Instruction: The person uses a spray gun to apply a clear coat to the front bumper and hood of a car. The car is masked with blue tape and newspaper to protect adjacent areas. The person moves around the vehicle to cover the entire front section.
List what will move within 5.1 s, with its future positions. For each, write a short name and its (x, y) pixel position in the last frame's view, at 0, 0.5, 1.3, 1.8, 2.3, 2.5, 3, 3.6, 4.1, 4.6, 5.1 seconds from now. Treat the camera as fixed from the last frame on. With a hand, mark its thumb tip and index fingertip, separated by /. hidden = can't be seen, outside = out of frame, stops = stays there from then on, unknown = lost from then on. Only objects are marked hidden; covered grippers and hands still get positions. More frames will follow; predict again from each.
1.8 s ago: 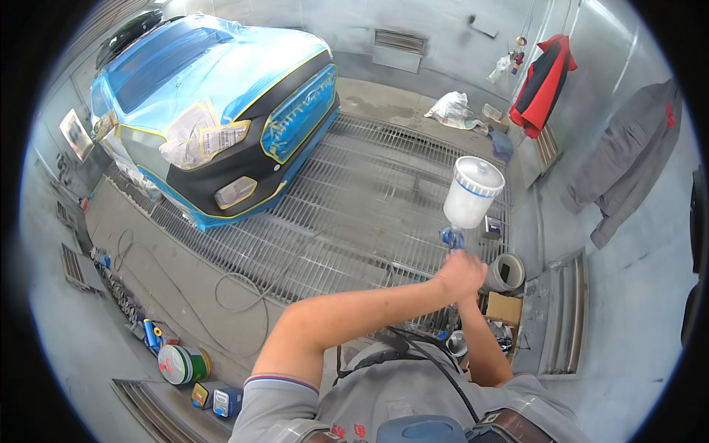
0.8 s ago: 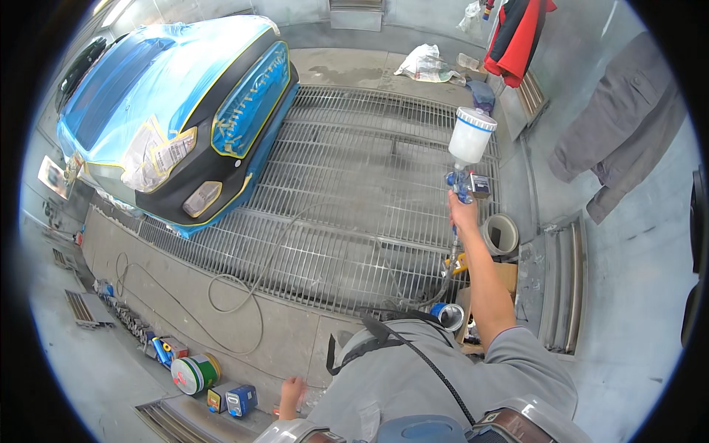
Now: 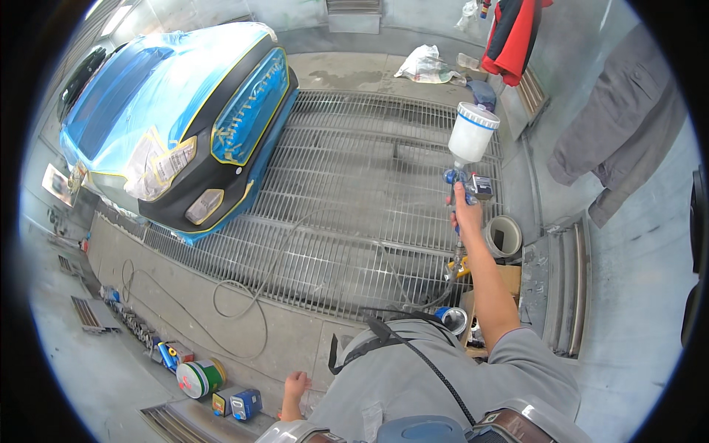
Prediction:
blue spray gun with white cup: (462, 172) (461, 173) (453, 75) outside outside outside outside (261, 9) (255, 13) (261, 11) (247, 21)
long gray air hose: (442, 295) (448, 295) (419, 220) (354, 126) (335, 92) (330, 70) (320, 35) (308, 24) (303, 22) (301, 23) (299, 31)
left hand: (305, 374)/(307, 374) (309, 372)/(311, 374) (351, 289)/(340, 271) (330, 247)/(325, 247) (350, 287)/(350, 299) (344, 239)/(343, 247) (299, 140)/(300, 144) (296, 109)/(298, 115) (297, 101)/(301, 106) (295, 98)/(299, 102) (293, 118)/(298, 124)
right hand: (455, 184)/(451, 195) (452, 191)/(454, 197) (443, 93)/(440, 93) outside outside outside outside (267, 10)/(272, 10) (260, 13)/(262, 15) (266, 12)/(271, 11) (253, 20)/(257, 20)

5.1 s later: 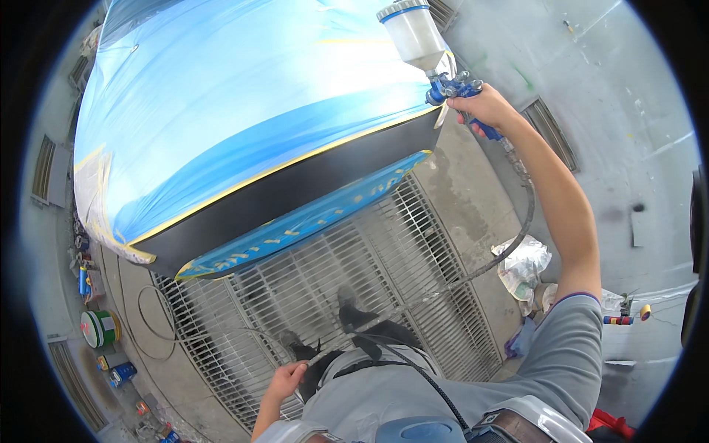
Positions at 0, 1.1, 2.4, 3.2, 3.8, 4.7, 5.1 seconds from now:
blue spray gun with white cup: (439, 82) (100, 225) (358, 195) (502, 140) (340, 252) (309, 281) (433, 213)
long gray air hose: (471, 276) (282, 384) (404, 349) (452, 283) (356, 362) (318, 364) (384, 315)
left hand: (304, 366)/(306, 364) (250, 425)/(248, 418) (283, 407)/(277, 400) (331, 371)/(328, 368) (292, 416)/(287, 413) (297, 420)/(291, 416) (325, 389)/(319, 385)
right hand: (449, 102)/(455, 108) (110, 248)/(128, 235) (367, 230)/(374, 236) (492, 159)/(492, 164) (339, 277)/(344, 257) (299, 300)/(302, 283) (423, 232)/(421, 230)

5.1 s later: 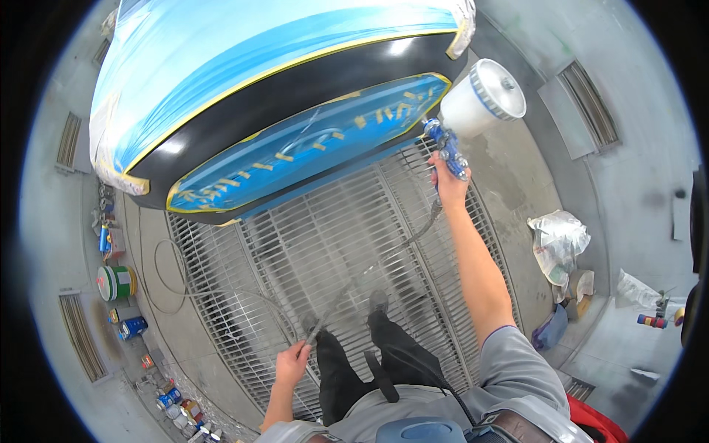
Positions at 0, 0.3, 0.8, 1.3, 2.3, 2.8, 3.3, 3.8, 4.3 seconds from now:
blue spray gun with white cup: (446, 134) (485, 126) (484, 128) (446, 160) (302, 231) (254, 256) (296, 242) (347, 227) (395, 203)
long gray air hose: (382, 259) (407, 238) (420, 221) (411, 246) (308, 306) (280, 310) (290, 307) (315, 299) (343, 276)
left hand: (309, 348)/(303, 342) (319, 334)/(313, 328) (320, 321)/(315, 317) (332, 291)/(328, 290) (278, 326)/(276, 327) (265, 334)/(263, 334) (265, 340)/(264, 337) (286, 332)/(283, 332) (305, 317)/(301, 319)
right hand: (433, 156)/(432, 156) (473, 140)/(470, 143) (472, 141)/(469, 143) (441, 175)/(447, 166) (301, 243)/(304, 232) (258, 263)/(254, 253) (294, 250)/(298, 251) (341, 234)/(341, 235) (385, 209)/(383, 207)

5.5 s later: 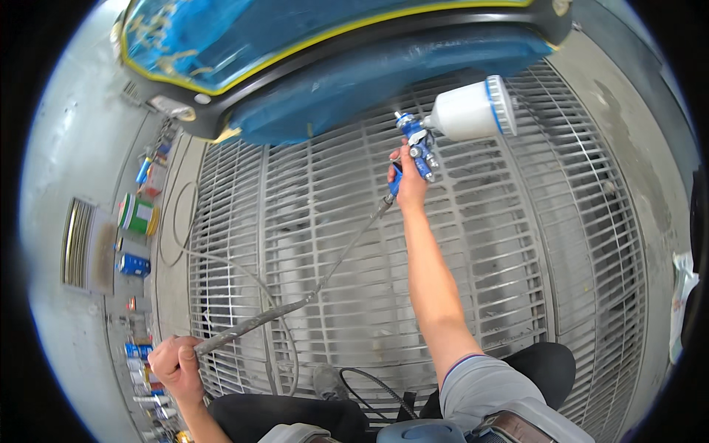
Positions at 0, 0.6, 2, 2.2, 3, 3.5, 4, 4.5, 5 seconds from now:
blue spray gun with white cup: (420, 131) (248, 191) hidden hidden hidden hidden (68, 76) (54, 103) (82, 103)
long gray air hose: (314, 293) (253, 326) hidden hidden (36, 197) (49, 195) (67, 196) (94, 229) (101, 237)
left hand: (186, 342)/(194, 345) (185, 364)/(190, 366) (75, 385)/(79, 381) unknown
right hand: (406, 145)/(403, 139) (245, 212)/(251, 213) unknown

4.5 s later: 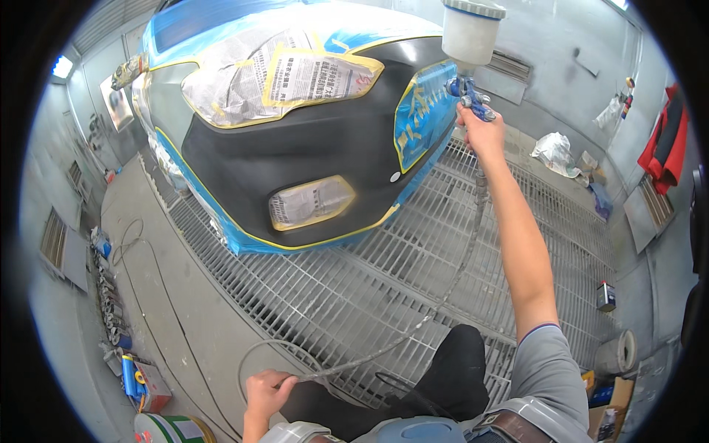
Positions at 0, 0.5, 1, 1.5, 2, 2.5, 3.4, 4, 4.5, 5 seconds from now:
blue spray gun with white cup: (465, 84) (325, 105) (255, 166) (441, 140) (388, 188) (301, 248) (436, 222) (416, 232) (412, 261) (318, 293)
long gray air hose: (421, 323) (396, 363) (378, 380) (416, 371) (409, 372) (383, 373) (410, 369) (409, 375) (390, 375) (351, 387)
left hand: (296, 379)/(290, 378) (307, 395)/(302, 395) (316, 409)/(308, 405) (333, 399)/(323, 394) (330, 400)/(320, 397) (325, 404)/(317, 401) (342, 402)/(333, 399) (346, 404)/(337, 402) (330, 402)/(321, 400) (315, 416)/(307, 414)
right hand: (456, 105)/(459, 116) (328, 134)/(338, 133) (265, 195)/(275, 199) (431, 161)/(432, 172) (383, 214)/(386, 210) (307, 270)/(308, 258) (425, 239)/(427, 237) (407, 248)/(407, 254) (401, 272)/(401, 277) (310, 304)/(314, 295)

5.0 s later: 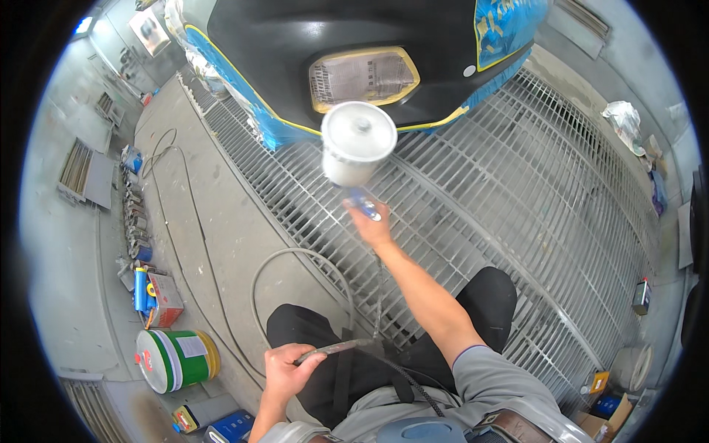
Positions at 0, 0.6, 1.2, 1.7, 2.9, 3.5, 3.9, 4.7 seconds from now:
blue spray gun with white cup: (357, 190) (468, 147) (368, 143) (465, 189) (362, 198) (269, 178) (295, 182) (205, 96)
long gray air hose: (378, 321) (378, 307) (359, 314) (431, 305) (274, 291) (236, 284) (237, 291) (219, 290)
left hand: (322, 355)/(313, 350) (321, 349)/(314, 346) (329, 354)/(319, 351) (363, 340)/(344, 333) (230, 261)/(220, 252) (210, 254)/(205, 247) (216, 251)/(213, 244) (217, 248)/(214, 241)
right hand: (345, 203)/(351, 193) (447, 160)/(442, 167) (357, 165)/(355, 159) (453, 201)/(448, 203) (343, 207)/(351, 204) (259, 190)/(271, 182) (281, 197)/(290, 193) (202, 122)/(215, 116)

